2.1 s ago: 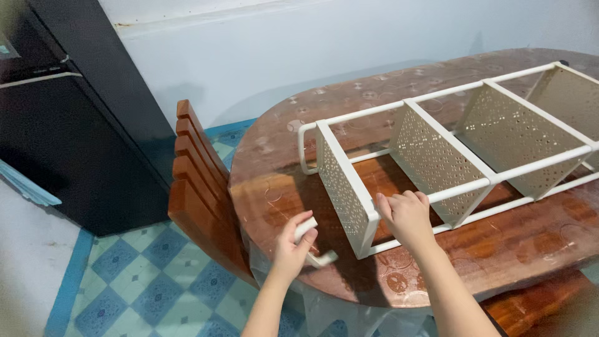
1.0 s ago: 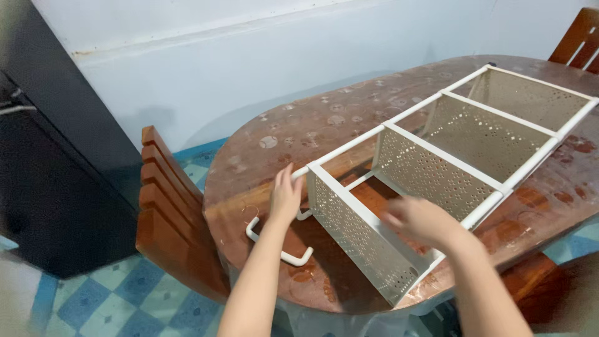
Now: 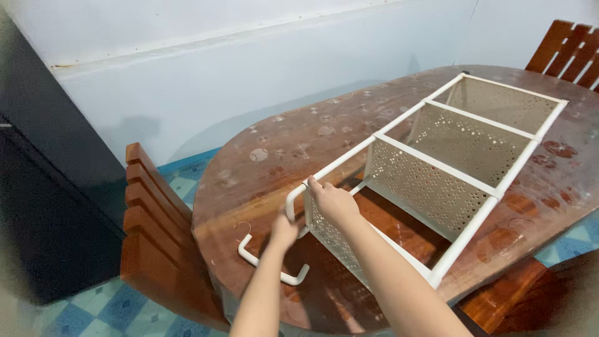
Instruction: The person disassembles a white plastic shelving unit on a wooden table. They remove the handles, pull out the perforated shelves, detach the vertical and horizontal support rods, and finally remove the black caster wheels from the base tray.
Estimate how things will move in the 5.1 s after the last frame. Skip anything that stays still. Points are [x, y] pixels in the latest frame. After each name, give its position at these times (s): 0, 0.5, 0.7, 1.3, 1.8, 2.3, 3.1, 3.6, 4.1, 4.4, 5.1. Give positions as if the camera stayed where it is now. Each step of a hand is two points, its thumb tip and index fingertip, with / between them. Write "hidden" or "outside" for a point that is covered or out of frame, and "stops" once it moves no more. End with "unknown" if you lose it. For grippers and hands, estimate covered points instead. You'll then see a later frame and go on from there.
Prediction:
white plastic shelving unit: [440, 178] [437, 175] [436, 177] [433, 173] [434, 167] [436, 174] [431, 173] [440, 171] [461, 171] [474, 187] [396, 170]
white U-shaped handle: [290, 211] [289, 213] [288, 217] [288, 207] [291, 201] [290, 212] [283, 213] [307, 210] [352, 221] [369, 261] [461, 292]
white perforated shelf tray: [360, 248] [361, 249] [357, 252] [360, 242] [375, 240] [372, 253] [368, 247] [400, 248] [462, 248] [480, 288] [479, 255]
left hand: [304, 218]/[291, 208] [302, 236]/[295, 231] [308, 242]/[295, 232] [305, 230]/[297, 232] [308, 225]/[303, 230] [299, 226]/[298, 231] [290, 232]/[289, 230] [316, 233]/[310, 235] [341, 254]/[343, 253] [353, 245]/[365, 258] [366, 233]/[375, 247]
right hand: [314, 194]/[312, 177] [316, 199]/[311, 180] [316, 202]/[310, 183] [320, 191]/[309, 170] [327, 181]/[313, 161] [327, 194]/[313, 173] [321, 191]/[304, 169] [335, 181]/[324, 164] [337, 252]/[343, 246] [354, 301]/[354, 281] [394, 303]/[396, 306]

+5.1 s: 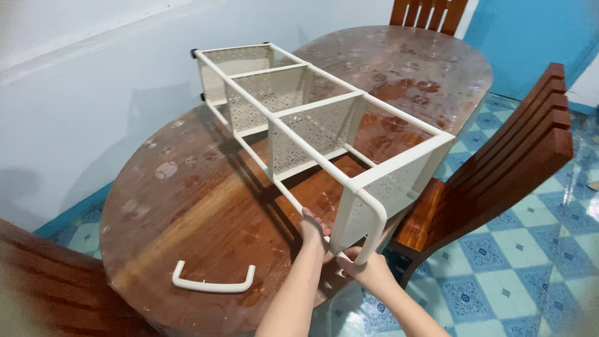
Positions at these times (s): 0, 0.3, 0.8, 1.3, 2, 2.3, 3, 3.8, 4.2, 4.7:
white plastic shelving unit: [309, 140] [289, 140] [283, 129] [277, 123] [267, 134] [259, 147] [273, 149] [274, 150] [276, 145] [260, 164]
white U-shaped handle: [377, 229] [349, 241] [371, 250] [314, 250] [215, 227] stops
white perforated shelf tray: [393, 192] [374, 191] [357, 179] [350, 161] [327, 187] [304, 214] [345, 203] [338, 212] [337, 210] [305, 239]
left hand: [302, 207]/[314, 216] [291, 214]/[306, 221] [274, 193]/[285, 203] [267, 190]/[278, 198] [260, 206]/[268, 205] [240, 214]/[256, 213] [236, 192]/[254, 190] [248, 179]/[233, 182] [344, 137]/[335, 136] [345, 155]/[332, 157]
right hand: [340, 259]/[343, 261] [331, 264]/[329, 261] [349, 281]/[346, 276] [347, 272]/[354, 268] [328, 238]/[319, 227] [392, 146]/[367, 138] [276, 235]/[286, 217] [315, 213]/[313, 186] [377, 153]/[383, 149] [355, 173]/[352, 173]

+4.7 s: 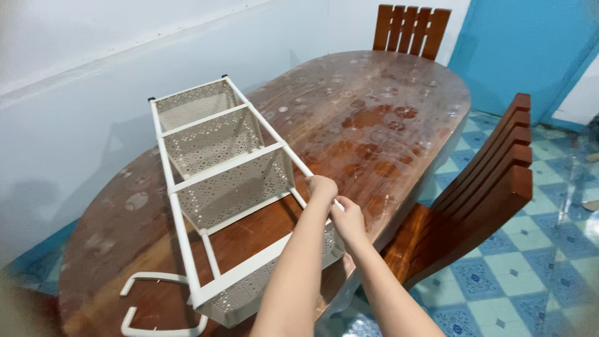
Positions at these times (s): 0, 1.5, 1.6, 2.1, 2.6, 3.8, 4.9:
white plastic shelving unit: [234, 192] [244, 185] [245, 182] [232, 175] [239, 171] [277, 152] [289, 152]
white perforated shelf tray: [267, 276] [259, 273] [261, 273] [239, 258] [262, 249] [355, 198] [367, 210]
left hand: [325, 182]/[313, 182] [316, 170]/[321, 183] [317, 168]/[326, 181] [296, 161]/[299, 167] [197, 215]/[181, 209] [265, 223]/[286, 230] [273, 215]/[280, 225]
right hand: [328, 203]/[327, 202] [333, 213]/[325, 218] [333, 214]/[325, 217] [322, 250]/[323, 230] [331, 237]/[348, 218] [317, 239]/[287, 243] [313, 252]/[289, 248]

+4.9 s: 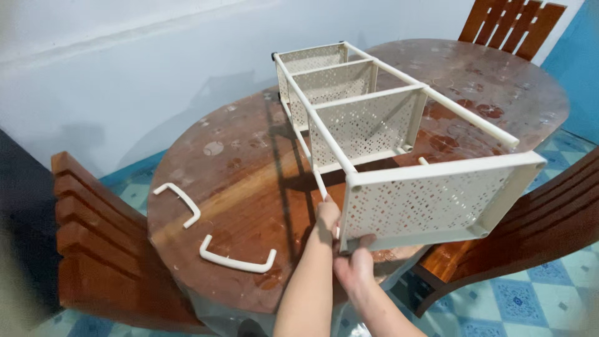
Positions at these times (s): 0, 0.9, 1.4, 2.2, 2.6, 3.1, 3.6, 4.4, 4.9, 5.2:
white plastic shelving unit: [360, 131] [354, 134] [364, 135] [343, 108] [365, 97] [348, 56] [362, 93] [374, 99] [381, 102] [351, 82]
white perforated shelf tray: [435, 204] [411, 218] [430, 219] [356, 165] [388, 138] outside [495, 105] [426, 198] [426, 208] [419, 220]
white plastic support rod: hidden hidden hidden hidden hidden hidden hidden [357, 207] [357, 207] [332, 239]
white plastic support rod: hidden hidden hidden hidden hidden hidden hidden [364, 110] [368, 131] [331, 106]
white plastic support rod: hidden hidden hidden hidden hidden hidden hidden [512, 89] [512, 89] [435, 77]
left hand: [327, 192]/[331, 203] [321, 210]/[345, 209] [320, 201]/[329, 211] [266, 202]/[275, 184] [279, 176]/[289, 162] [387, 123]/[382, 91] [387, 167]/[382, 166] [379, 129]/[371, 123] [383, 153]/[376, 150] [353, 116]/[342, 129]
right hand: [370, 234]/[345, 225] [382, 239]/[364, 225] [385, 239]/[364, 221] [470, 210]/[440, 202] [474, 184]/[454, 179] [426, 115]/[396, 88] [393, 181]/[404, 179] [374, 147]/[394, 139] [379, 162]/[393, 166] [385, 180]/[402, 177]

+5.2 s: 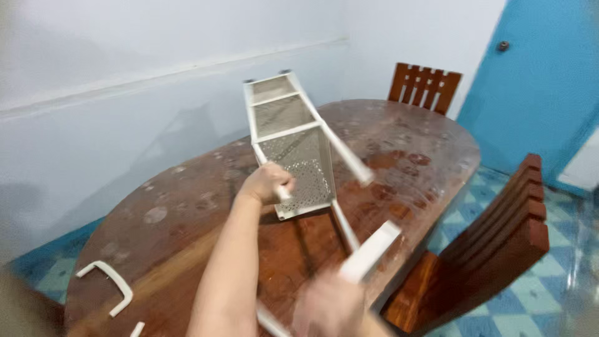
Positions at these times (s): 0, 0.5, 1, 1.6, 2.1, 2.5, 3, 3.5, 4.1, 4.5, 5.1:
white plastic shelving unit: [290, 145] [275, 141] [269, 151] [269, 151] [269, 151] [269, 151] [269, 151] [269, 151] [269, 151] [269, 151] [267, 145]
white perforated shelf tray: [360, 286] [351, 288] [295, 277] [188, 232] [230, 232] [224, 239] [196, 236] [219, 266] [216, 273] [210, 276] [201, 257]
white plastic support rod: [272, 323] [261, 297] [162, 225] [291, 251] [283, 297] [287, 319] [278, 280] [274, 252] [272, 250] [264, 258] [264, 258]
white plastic support rod: [271, 171] [295, 176] [290, 181] [290, 181] [290, 181] [290, 181] [290, 181] [290, 181] [290, 181] [290, 181] [285, 173]
white plastic support rod: [346, 153] [359, 150] stops
left hand: [295, 177]/[286, 190] [298, 194]/[316, 174] [189, 278]/[200, 276] [214, 277]/[207, 271] [213, 262]/[205, 246] [225, 247]/[224, 254] [210, 277]/[202, 284] [231, 319]/[225, 319] [247, 325]/[239, 319] [255, 291]/[250, 287] [253, 174]/[255, 173]
right hand: [322, 247]/[338, 242] [354, 245]/[362, 233] [367, 308]/[362, 282] [247, 311]/[224, 281] [242, 296]/[237, 269] [226, 295]/[227, 282] [286, 250]/[286, 240] [311, 263]/[314, 260] [288, 270]/[293, 267] [316, 224]/[315, 225] [272, 170]/[277, 158]

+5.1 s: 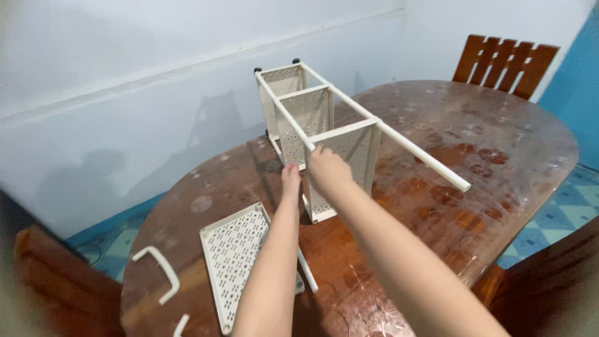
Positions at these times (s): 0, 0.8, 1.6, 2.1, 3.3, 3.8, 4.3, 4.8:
white plastic shelving unit: [312, 136] [308, 130] [315, 134] [310, 129] [307, 134] [309, 136] [315, 137] [324, 138]
white plastic support rod: [332, 173] [336, 159] [314, 265] [318, 229] stops
white plastic support rod: [423, 155] [423, 155] [423, 155] [423, 162] [333, 245] stops
white plastic support rod: [393, 236] [393, 236] [393, 236] [393, 236] [393, 236] [386, 238] [400, 262] [337, 282]
left hand: [294, 162]/[297, 161] [327, 137]/[333, 144] [322, 136]/[325, 147] [319, 139]/[303, 119] [365, 140]/[366, 125] [362, 136]/[369, 119] [360, 139]/[375, 124] [384, 113]/[386, 116]
right hand: [316, 163]/[321, 149] [329, 157]/[333, 163] [297, 239]/[296, 229] [393, 143]/[394, 124] [327, 259]/[325, 250] [369, 232]/[381, 219] [384, 237]/[388, 246] [336, 264]/[336, 264]

